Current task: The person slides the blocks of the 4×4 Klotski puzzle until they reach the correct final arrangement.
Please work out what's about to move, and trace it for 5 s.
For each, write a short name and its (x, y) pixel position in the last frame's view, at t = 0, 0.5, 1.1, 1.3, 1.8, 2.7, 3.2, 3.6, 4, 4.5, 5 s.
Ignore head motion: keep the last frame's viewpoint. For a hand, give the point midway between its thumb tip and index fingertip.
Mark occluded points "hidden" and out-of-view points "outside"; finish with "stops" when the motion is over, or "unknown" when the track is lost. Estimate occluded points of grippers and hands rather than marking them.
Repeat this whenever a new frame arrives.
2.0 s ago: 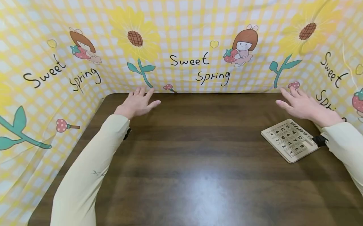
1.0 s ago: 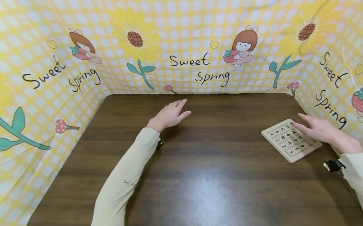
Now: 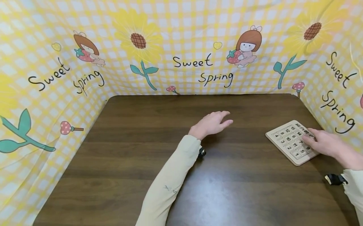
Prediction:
wooden 4x4 sliding number puzzle: (294, 143) (291, 142) (287, 142) (284, 141) (274, 140) (258, 141) (253, 140) (244, 141) (236, 143) (226, 144) (217, 149)
left hand: (225, 117) (240, 125) (251, 135) (253, 137) (248, 139) (240, 138) (234, 140) (225, 142) (216, 144) (206, 147) (197, 150)
right hand: (297, 132) (288, 135) (282, 131) (279, 131) (268, 131) (248, 130) (248, 130) (244, 137) (238, 140) (227, 142) (219, 144)

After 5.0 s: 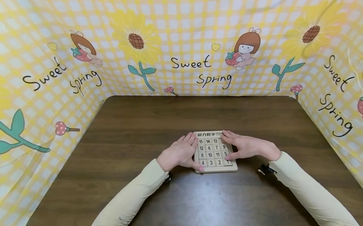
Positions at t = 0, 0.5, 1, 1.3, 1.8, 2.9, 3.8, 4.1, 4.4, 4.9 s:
right hand: (217, 146) (216, 152) (217, 160) (216, 160) (217, 159) (217, 157) (219, 168) (218, 168) unknown

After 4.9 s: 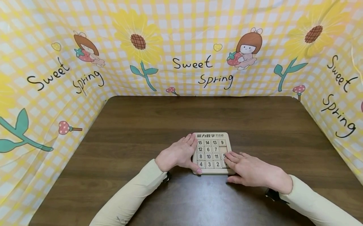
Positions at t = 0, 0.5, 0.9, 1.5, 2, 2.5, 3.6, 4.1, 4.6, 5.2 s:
right hand: (219, 168) (219, 166) (217, 162) (218, 161) (219, 173) (218, 182) (217, 173) (214, 176) stops

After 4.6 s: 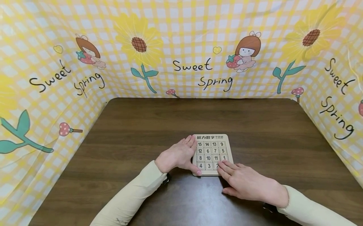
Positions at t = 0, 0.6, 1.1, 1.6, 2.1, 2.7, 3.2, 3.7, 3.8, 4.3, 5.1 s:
right hand: (214, 177) (216, 178) (220, 177) (217, 177) (211, 177) (205, 176) (209, 176) (212, 175) (211, 175) (203, 177) (201, 176)

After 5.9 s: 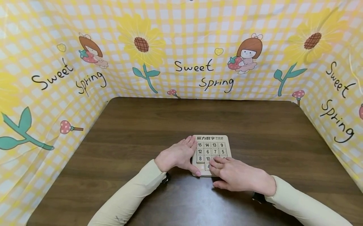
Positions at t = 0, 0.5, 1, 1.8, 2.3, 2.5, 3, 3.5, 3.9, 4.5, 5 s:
right hand: (205, 174) (199, 166) (197, 168) (198, 172) (196, 158) (196, 159) (196, 162) (197, 166) (196, 161) (195, 152) (195, 153)

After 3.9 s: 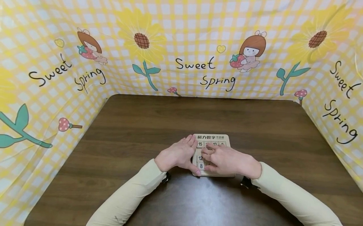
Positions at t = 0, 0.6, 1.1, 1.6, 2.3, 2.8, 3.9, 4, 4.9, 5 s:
right hand: (197, 161) (196, 151) (196, 152) (196, 154) (197, 159) (202, 152) unknown

